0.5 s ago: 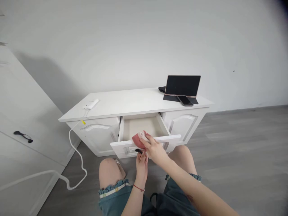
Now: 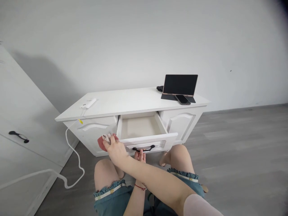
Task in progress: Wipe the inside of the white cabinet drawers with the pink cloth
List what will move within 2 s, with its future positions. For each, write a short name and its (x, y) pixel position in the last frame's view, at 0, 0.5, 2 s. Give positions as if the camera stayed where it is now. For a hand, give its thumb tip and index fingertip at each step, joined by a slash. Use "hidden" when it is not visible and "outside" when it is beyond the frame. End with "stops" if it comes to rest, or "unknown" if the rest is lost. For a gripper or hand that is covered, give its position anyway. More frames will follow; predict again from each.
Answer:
pink cloth: (105, 142) (132, 141) (123, 153)
left hand: (141, 151)/(140, 150) (145, 155)/(140, 153) (124, 167)/(123, 164)
right hand: (109, 147)/(104, 141) (134, 151)/(129, 147) (125, 151)/(123, 157)

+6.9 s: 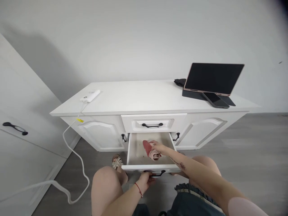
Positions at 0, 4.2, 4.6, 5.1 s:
pink cloth: (151, 150) (173, 149) (170, 163) (136, 164)
right hand: (149, 150)/(146, 146) (183, 157)/(173, 148) (177, 175)/(173, 160) (142, 174)/(134, 161)

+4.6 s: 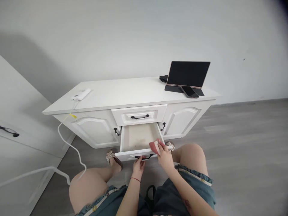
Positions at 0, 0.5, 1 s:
pink cloth: (156, 146) (127, 151) (134, 156)
right hand: (161, 155)/(158, 144) (132, 158)/(126, 149) (136, 163)/(132, 159)

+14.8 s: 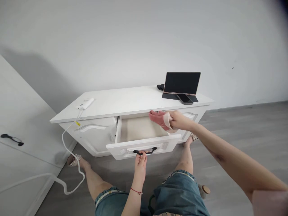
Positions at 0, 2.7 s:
pink cloth: (161, 119) (128, 152)
left hand: (145, 153)/(144, 154) (113, 167)/(109, 169)
right hand: (168, 122)/(164, 122) (133, 148)/(129, 146)

